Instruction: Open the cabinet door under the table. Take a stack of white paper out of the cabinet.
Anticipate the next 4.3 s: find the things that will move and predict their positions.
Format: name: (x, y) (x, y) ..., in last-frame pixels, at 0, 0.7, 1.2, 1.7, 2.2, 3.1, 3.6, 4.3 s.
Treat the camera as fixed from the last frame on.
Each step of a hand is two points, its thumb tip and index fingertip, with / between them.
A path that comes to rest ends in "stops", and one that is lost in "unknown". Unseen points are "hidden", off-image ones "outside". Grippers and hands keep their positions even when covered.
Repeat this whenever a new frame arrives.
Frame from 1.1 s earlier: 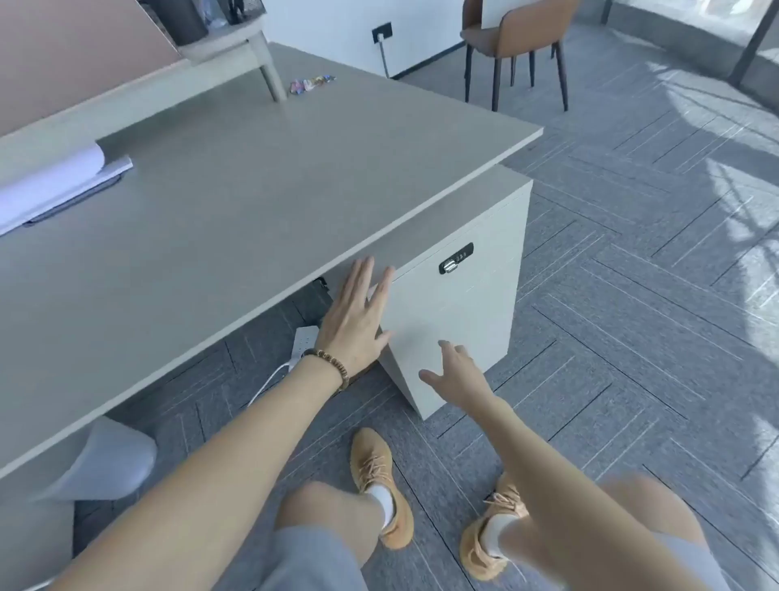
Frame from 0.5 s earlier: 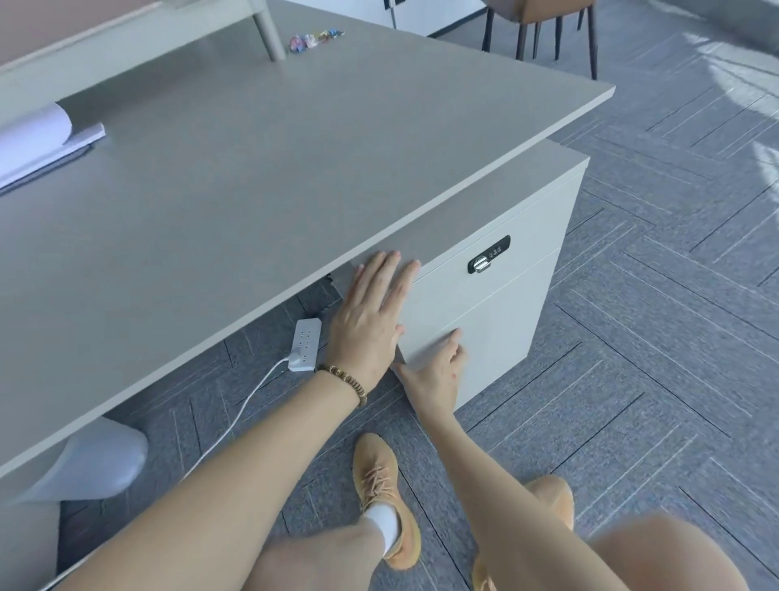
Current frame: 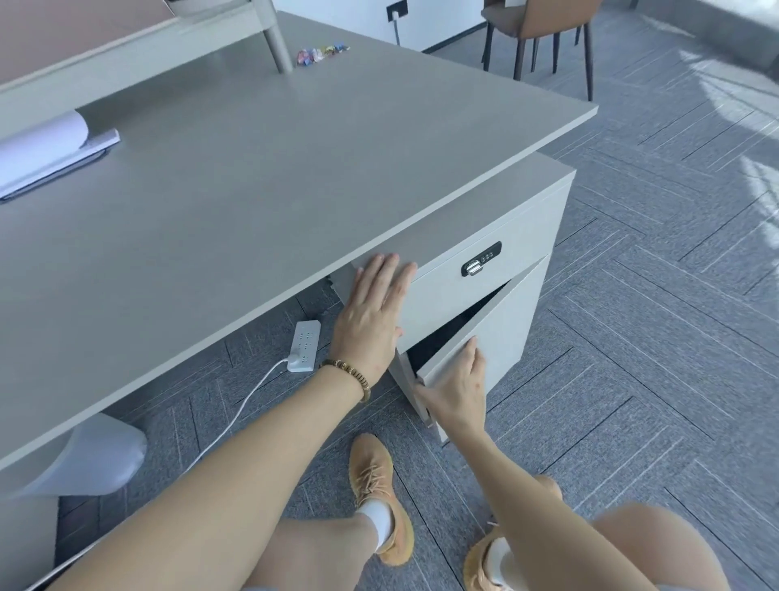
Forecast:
grey cabinet door: (491, 342) (563, 380) (599, 353) (618, 343) stops
stack of white paper: hidden (452, 352) (452, 352) (452, 352) (452, 352) (455, 360) (461, 367) (490, 387)
left hand: (397, 335)/(406, 266) (426, 345)/(403, 265) (425, 341)/(399, 272) (478, 380)/(457, 339) (464, 383)/(445, 382) (464, 391)/(435, 401) (452, 393)/(436, 420) (474, 409)/(466, 411)
right hand: (411, 384)/(471, 336) (620, 451)/(603, 375) (635, 379)/(700, 336) (575, 370)/(596, 343) (494, 374)/(506, 360) (495, 370)/(501, 369) (498, 381)/(501, 385) (534, 397)/(529, 400)

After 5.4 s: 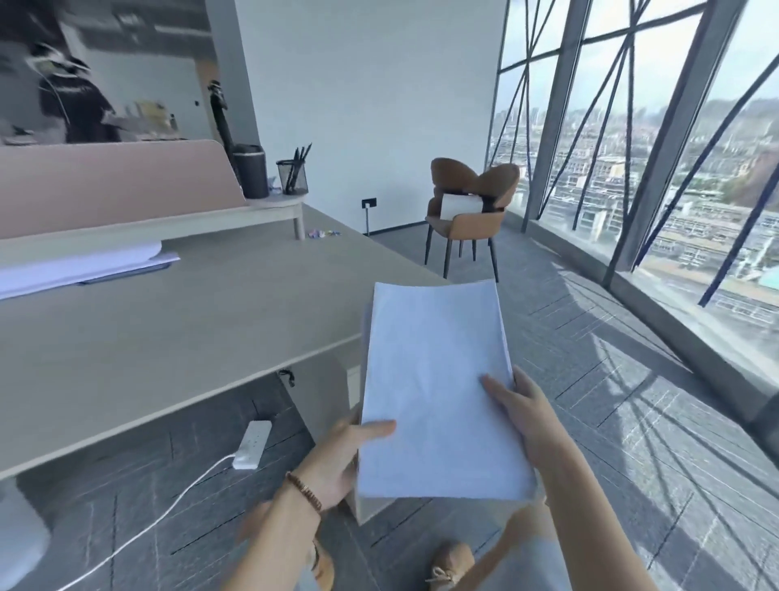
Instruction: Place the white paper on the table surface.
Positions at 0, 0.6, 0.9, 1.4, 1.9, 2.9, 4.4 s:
stack of white paper: (439, 390) (315, 286) (292, 249) (287, 241) (286, 245) (292, 253) (339, 256)
left hand: (402, 433)/(404, 416) (283, 300)/(285, 292) (263, 274)/(262, 269) (265, 262)/(261, 257) (269, 243)/(262, 238) (285, 278)/(280, 276) (328, 256)/(307, 266)
right hand: (481, 378)/(479, 373) (351, 276)/(345, 268) (328, 248)/(322, 239) (319, 231)/(313, 216) (314, 204)/(315, 196) (326, 260)/(326, 268) (362, 246)/(374, 250)

